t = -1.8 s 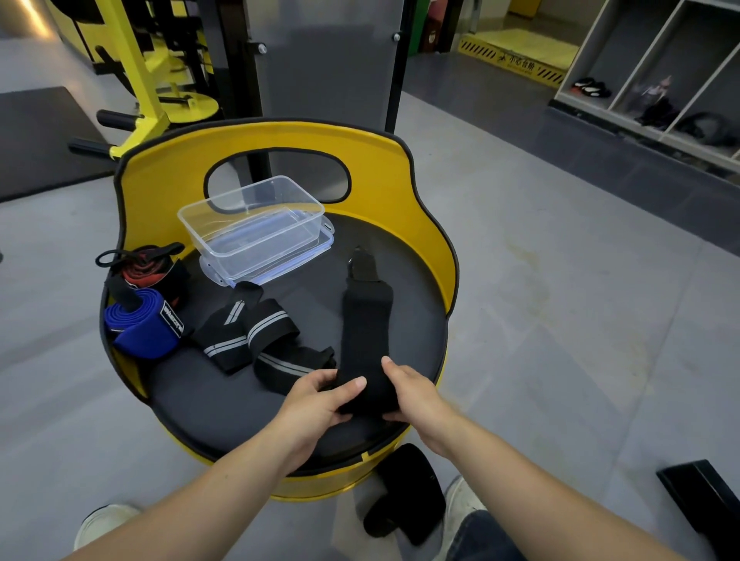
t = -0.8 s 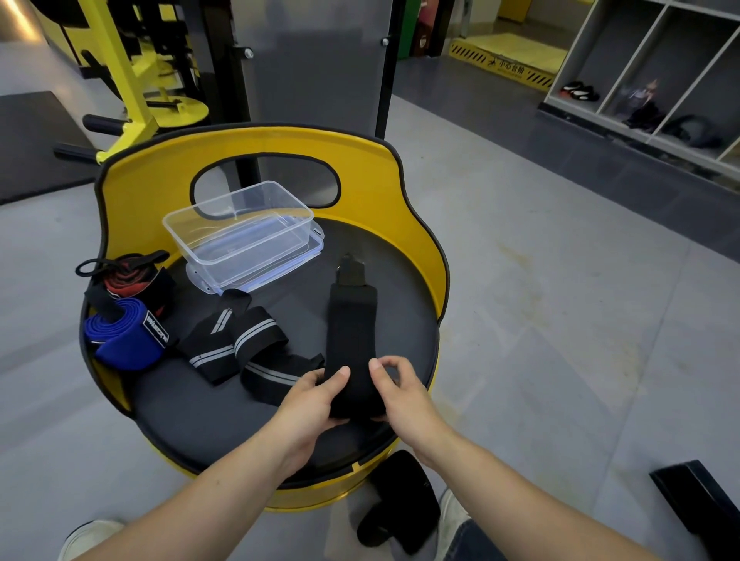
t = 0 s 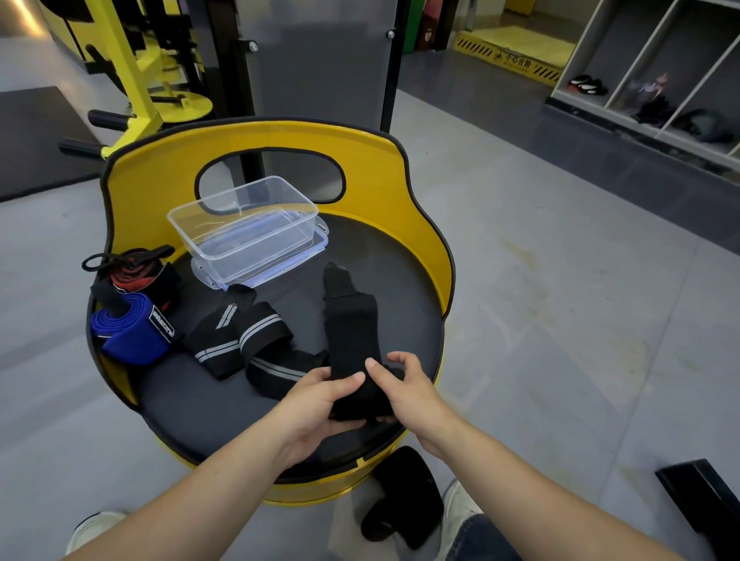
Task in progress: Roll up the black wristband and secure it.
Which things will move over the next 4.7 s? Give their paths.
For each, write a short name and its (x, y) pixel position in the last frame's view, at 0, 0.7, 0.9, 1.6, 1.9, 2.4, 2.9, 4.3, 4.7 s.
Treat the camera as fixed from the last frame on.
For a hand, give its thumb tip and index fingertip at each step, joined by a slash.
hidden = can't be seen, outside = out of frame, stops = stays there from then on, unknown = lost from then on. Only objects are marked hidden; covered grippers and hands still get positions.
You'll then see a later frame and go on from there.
black wristband with gold lettering: (355, 362) (355, 363) (355, 365) (359, 368) (360, 366) (354, 365) (370, 365) (344, 347) (332, 334)
left hand: (363, 378)/(360, 372) (361, 371)/(354, 356) (359, 377)/(351, 355) (358, 363)/(353, 357) (366, 364)/(361, 360) (364, 385)/(357, 357) (378, 419)/(370, 339) (334, 340)/(342, 335) (326, 335)/(334, 326)
right hand: (369, 355)/(382, 352) (367, 347)/(369, 357) (366, 347)/(368, 365) (365, 344)/(365, 357) (367, 337)/(370, 360) (359, 355)/(364, 360) (388, 315)/(390, 319) (361, 351)/(345, 316) (367, 348)/(347, 315)

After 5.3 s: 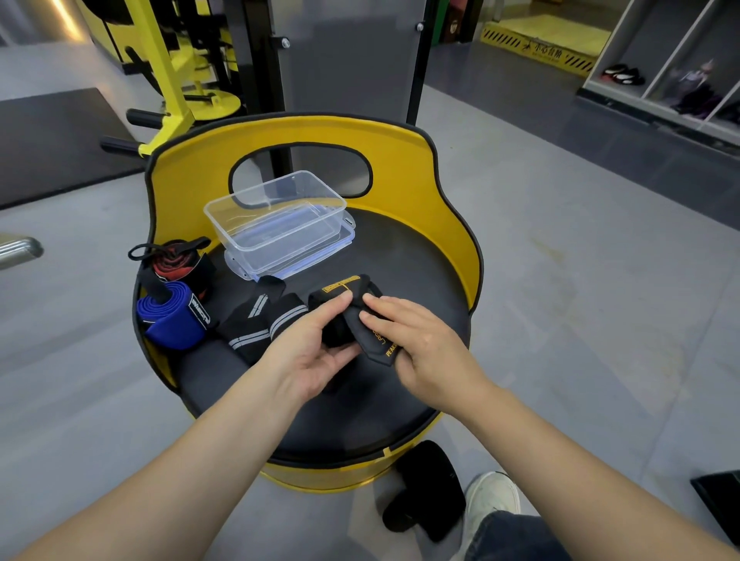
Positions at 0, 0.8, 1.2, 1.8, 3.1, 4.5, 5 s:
black wristband with gold lettering: (353, 313) (365, 299) (366, 299) (377, 309) (362, 316) (316, 300) (297, 342)
left hand: (357, 298)/(360, 298) (348, 282)/(376, 308) (351, 282)/(377, 310) (387, 323)/(378, 307) (372, 327)/(368, 309) (319, 315)/(314, 292) (292, 333)/(305, 320)
right hand: (407, 343)/(364, 311) (371, 319)/(385, 340) (372, 329)/(395, 334) (400, 341)/(392, 349) (376, 350)/(373, 283) (325, 315)/(324, 297) (301, 355)/(294, 337)

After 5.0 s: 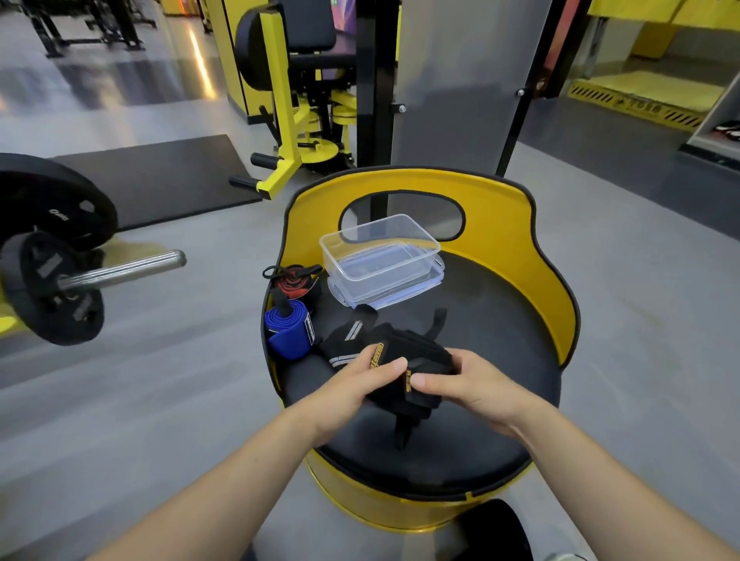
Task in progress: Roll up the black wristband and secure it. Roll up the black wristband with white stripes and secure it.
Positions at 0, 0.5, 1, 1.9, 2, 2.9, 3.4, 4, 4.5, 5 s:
black wristband with gold lettering: (407, 368) (440, 331) (459, 317) (360, 339) (361, 342) (349, 314) (346, 313) stops
black wristband with white stripes: (351, 340) (388, 358) (465, 392) (448, 341) (448, 341) (448, 341) (448, 341) (448, 341) (453, 356) (457, 309)
left hand: (408, 359)/(412, 349) (404, 384)/(366, 333) (457, 384)/(445, 331) (364, 376)/(338, 325) (365, 378)/(338, 329) (353, 347)/(329, 318) (348, 341)/(330, 324) (426, 375)/(425, 368) (449, 362)/(434, 351) (444, 321)/(464, 303)
right hand: (413, 381)/(402, 363) (430, 334)/(440, 324) (445, 318)/(460, 308) (363, 368)/(363, 334) (361, 373)/(364, 329) (362, 329)/(358, 294) (369, 329)/(369, 301) (437, 374)/(427, 363) (478, 371)/(477, 344) (460, 328)/(468, 288)

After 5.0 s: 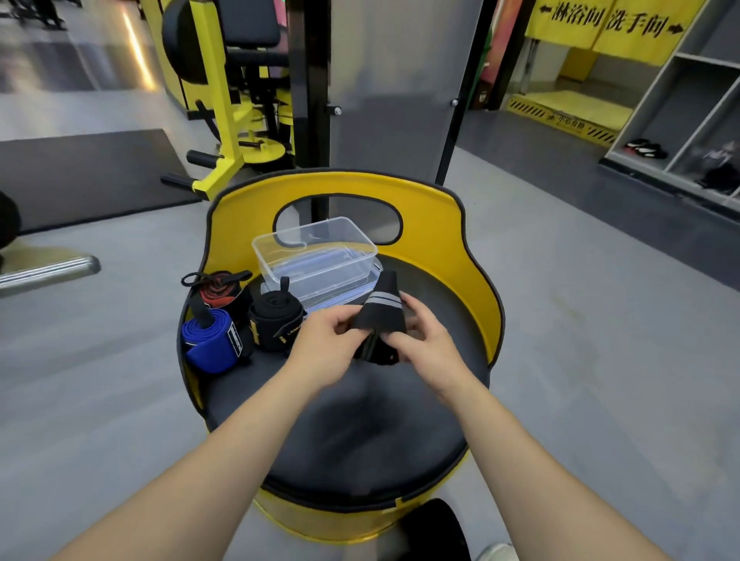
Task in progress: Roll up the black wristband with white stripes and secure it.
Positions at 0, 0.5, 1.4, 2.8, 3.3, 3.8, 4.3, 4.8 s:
black wristband with white stripes: (380, 315) (339, 322) (370, 308) (357, 368) (397, 269) (530, 310) (412, 318) (407, 313)
left hand: (368, 327)/(385, 309) (335, 294)/(313, 287) (363, 268)/(370, 259) (316, 210)/(370, 202) (257, 135)/(277, 86) (509, 35)/(527, 3) (454, 130)/(500, 47) (371, 70)/(413, 90)
right hand: (385, 334)/(394, 292) (354, 332)/(367, 297) (388, 248)/(376, 251) (467, 311)/(459, 265) (453, 332)/(436, 307) unknown

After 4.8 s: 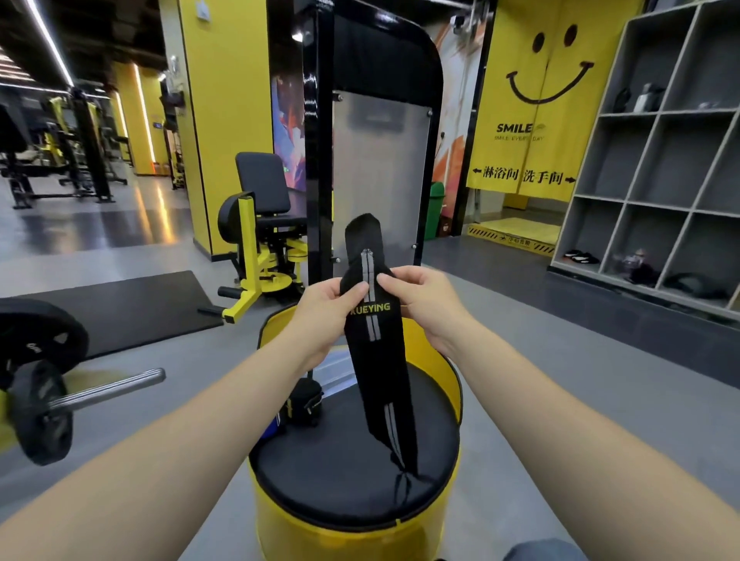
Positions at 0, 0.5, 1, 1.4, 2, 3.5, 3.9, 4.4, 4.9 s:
black wristband with white stripes: (378, 347) (371, 393) (386, 440) (401, 472) (412, 468) (422, 456) (386, 442) (353, 375) (342, 336)
black wristband with white label: outside outside outside outside outside (460, 516) (442, 483) (396, 396) (378, 351)
left hand: (363, 287)/(373, 289) (373, 325)/(380, 328) (383, 374)/(390, 378) (402, 425)/(406, 431) (416, 431)/(420, 435) (417, 408)/(423, 416) (385, 379)/(393, 386) (357, 305)/(373, 310) (347, 274)/(367, 285)
right hand: (379, 279)/(377, 278) (402, 325)/(399, 335) (417, 394)/(416, 392) (443, 470)/(442, 471) outside (463, 510)/(455, 500) (436, 405)/(428, 399) (399, 320)/(395, 303) (377, 277)/(375, 271)

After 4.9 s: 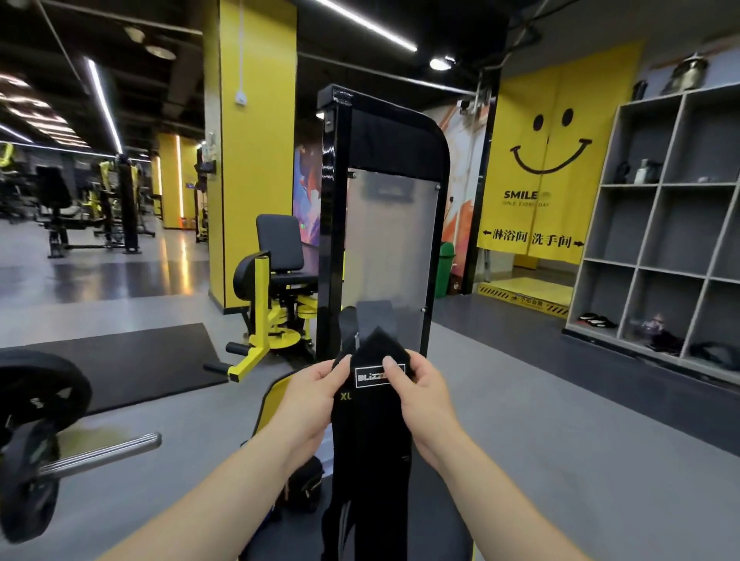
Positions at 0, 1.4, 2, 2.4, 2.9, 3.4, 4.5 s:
black wristband with white stripes: (343, 422) (337, 478) hidden hidden hidden hidden (341, 489)
black wristband with white label: (380, 445) (362, 457) (362, 459) (387, 471) (375, 438) (366, 447) (392, 435)
left hand: (351, 356)/(371, 367) (353, 337)/(363, 336) (359, 356)/(371, 353) (371, 359)/(386, 378) (345, 338)/(350, 346) (351, 373)/(349, 375) (362, 381)/(372, 393)
right hand: (382, 359)/(380, 351) (383, 338)/(383, 318) (379, 369)/(375, 362) (395, 357)/(389, 360) (375, 384)/(372, 380) (368, 403)/(366, 398) (393, 425)/(391, 415)

